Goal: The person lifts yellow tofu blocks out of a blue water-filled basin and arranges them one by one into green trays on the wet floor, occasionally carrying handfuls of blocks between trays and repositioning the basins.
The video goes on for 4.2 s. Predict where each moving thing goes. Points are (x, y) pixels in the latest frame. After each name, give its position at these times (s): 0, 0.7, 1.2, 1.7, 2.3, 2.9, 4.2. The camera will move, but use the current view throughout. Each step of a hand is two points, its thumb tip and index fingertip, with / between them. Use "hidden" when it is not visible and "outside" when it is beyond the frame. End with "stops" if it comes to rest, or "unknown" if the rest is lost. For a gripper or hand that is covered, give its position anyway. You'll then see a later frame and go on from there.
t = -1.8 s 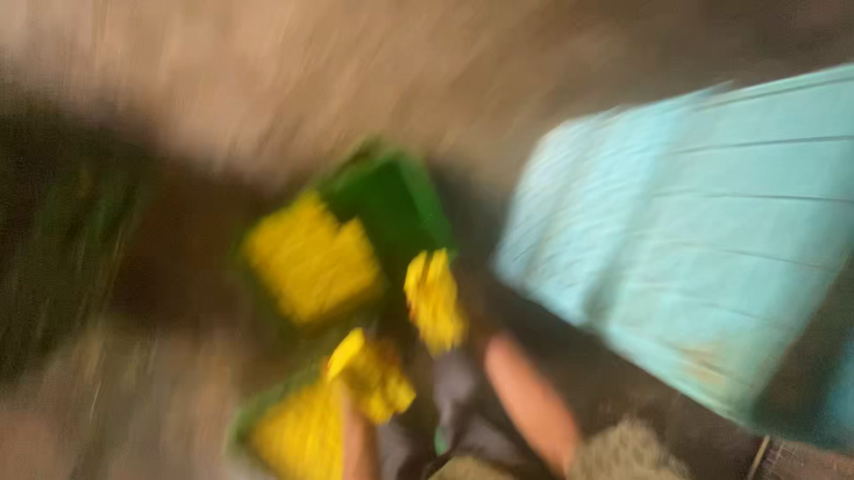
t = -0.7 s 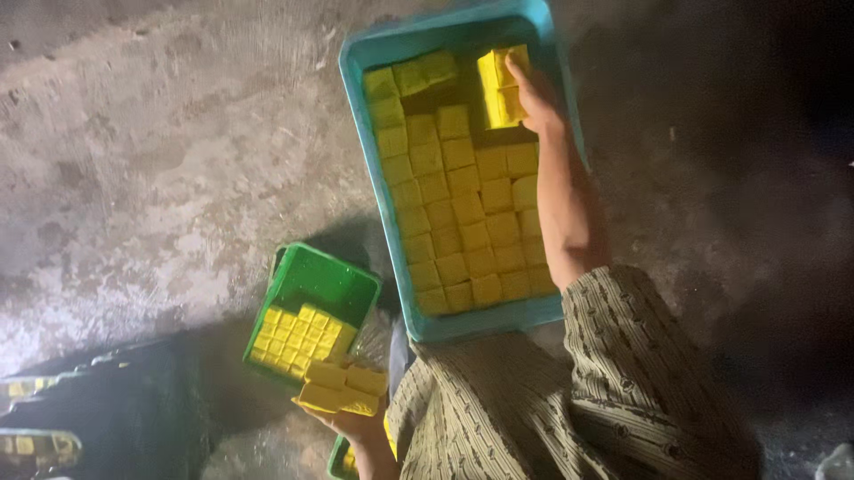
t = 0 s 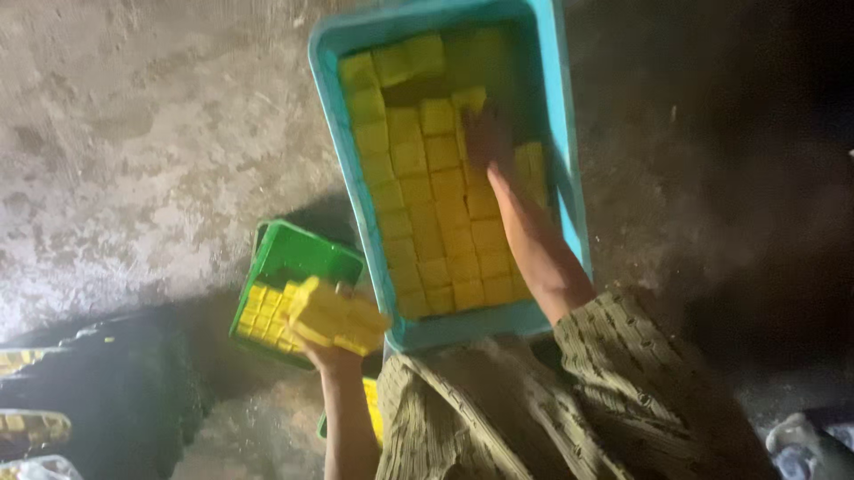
stack of yellow tofu blocks: (338, 317) (519, 174) (461, 77) (408, 85) (399, 80) (419, 77) (419, 77)
left hand: (281, 318)/(320, 284) (505, 201)/(492, 164) (437, 115)/(424, 93) (449, 135)/(420, 136) (447, 140)/(429, 133) (448, 135)/(435, 105) (249, 427)/(237, 428)
right hand: (472, 97)/(484, 101) (508, 180)/(500, 159) (462, 79)/(465, 77) (406, 93)/(402, 86) (439, 103)/(433, 78) (488, 79)/(500, 55) unknown

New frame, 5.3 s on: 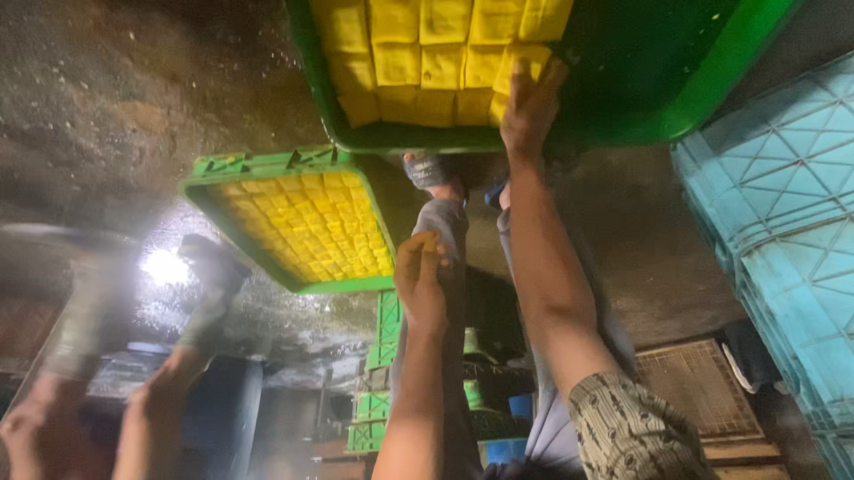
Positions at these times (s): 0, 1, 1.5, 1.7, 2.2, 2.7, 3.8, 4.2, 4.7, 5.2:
stack of yellow tofu blocks: (520, 77) (464, 86) (467, 92) (491, 144) outside outside outside outside outside hidden
left hand: (429, 244)/(431, 235) (420, 244)/(426, 239) (409, 128)/(404, 121) (454, 130)/(442, 98) (664, 443)/(654, 380) outside outside outside outside outside
right hand: (525, 74)/(550, 53) (462, 64)/(481, 44) (463, 60)/(470, 33) (516, 97)/(486, 84) outside outside outside outside outside outside

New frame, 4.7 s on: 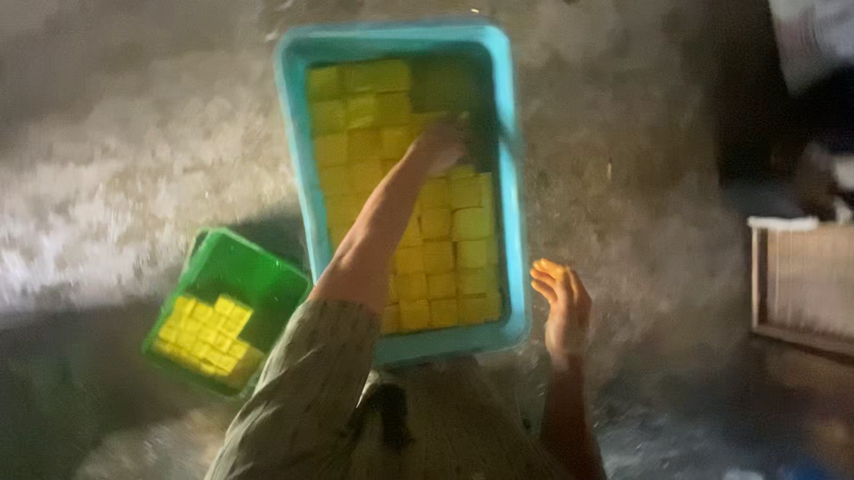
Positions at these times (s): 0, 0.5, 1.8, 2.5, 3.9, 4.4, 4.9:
small stack of yellow tofu blocks: (232, 315) (232, 315) (229, 299) (269, 359) (479, 153) (465, 158) (458, 163)
left hand: (468, 152)/(471, 135) (406, 157)/(395, 121) (256, 393)/(261, 388) (203, 356)/(188, 347) (463, 139)/(468, 105) (483, 130)/(474, 99) (471, 153)/(463, 140)
right hand: (560, 269)/(543, 261) (446, 216)/(439, 209) (215, 297)/(230, 286) (268, 342)/(256, 351) (469, 200)/(468, 192) (449, 197)/(478, 182) (445, 206)/(473, 186)

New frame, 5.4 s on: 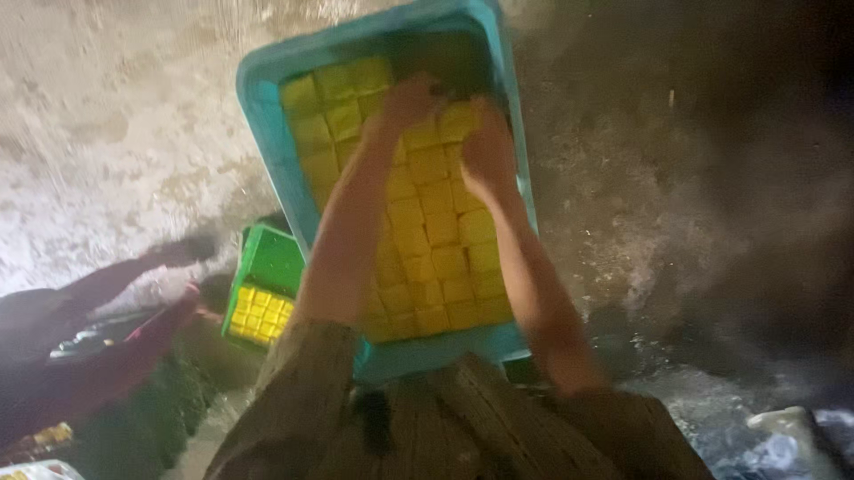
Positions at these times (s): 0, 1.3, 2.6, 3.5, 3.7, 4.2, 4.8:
stack of yellow tofu blocks: hidden hidden (281, 306) (291, 300) (290, 301) (273, 322) (282, 318)
left hand: (457, 95)/(446, 88) (430, 183)/(423, 158) (313, 372)/(309, 368) (329, 374)/(332, 369) stops
right hand: (476, 136)/(476, 124) (427, 134)/(439, 108) (284, 306)/(290, 282) (290, 297)/(293, 287) (287, 300)/(292, 290) (269, 321)/(272, 303) (280, 322)/(281, 304)

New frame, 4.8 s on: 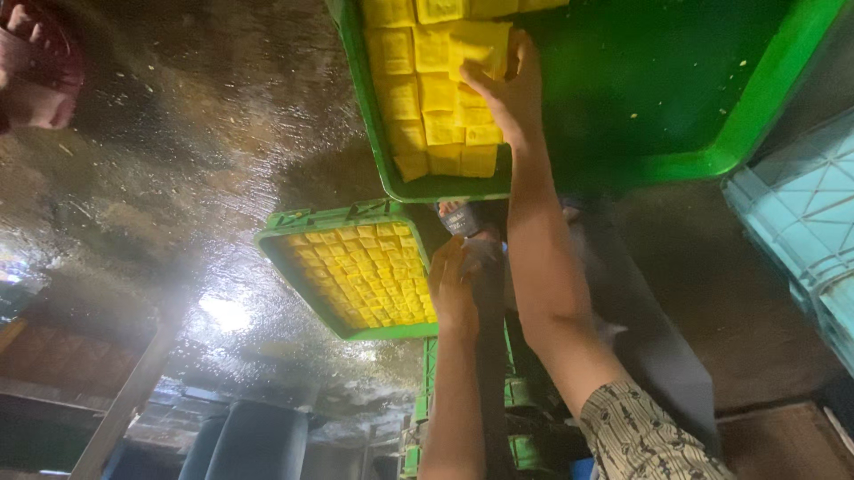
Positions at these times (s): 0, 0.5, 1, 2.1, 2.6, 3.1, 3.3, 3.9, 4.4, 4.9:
stack of yellow tofu blocks: (480, 69) (476, 67) (491, 90) (457, 302) (448, 285) (447, 273) (469, 281) outside outside outside
stack of yellow tofu blocks: hidden hidden hidden hidden outside outside (519, 16) outside outside outside
left hand: (457, 255)/(460, 237) (462, 246)/(466, 232) (433, 144)/(429, 134) (413, 289)/(464, 258) (395, 286)/(443, 249) (385, 271)/(436, 227) (413, 249)/(470, 218) outside/(589, 459) outside outside
right hand: (465, 67)/(490, 30) (453, 67)/(508, 22) (507, 60)/(484, 55) unknown

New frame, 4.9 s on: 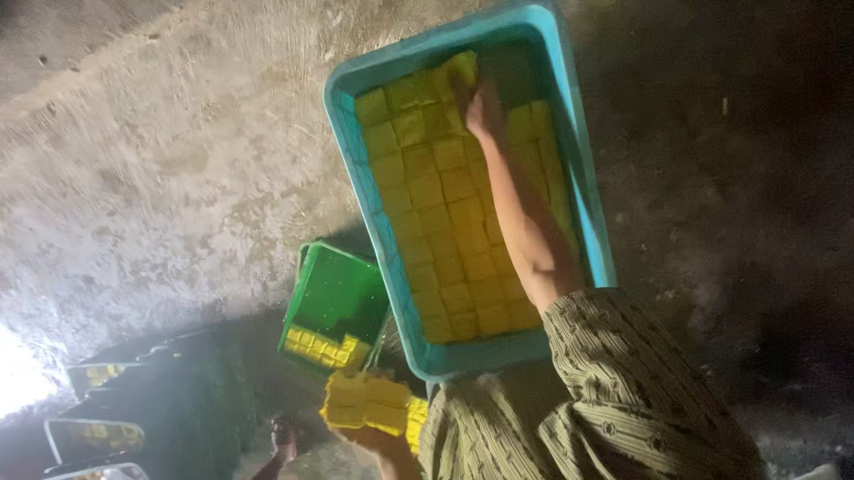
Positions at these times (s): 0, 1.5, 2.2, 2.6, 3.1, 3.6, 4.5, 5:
stack of yellow tofu blocks: (367, 403) (503, 73) (495, 83) (505, 87) (503, 81) hidden hidden hidden
left hand: (324, 418)/(344, 377) (483, 118)/(471, 79) (504, 128)/(499, 85) (502, 104)/(496, 59) (491, 102)/(483, 59) (403, 247)/(373, 230) outside outside
right hand: (449, 78)/(473, 50) (501, 69)/(518, 50) (503, 61)/(517, 76) (508, 40)/(520, 45) (535, 26)/(544, 27) (399, 140)/(398, 137) (360, 333)/(369, 312) (365, 322)/(374, 310)

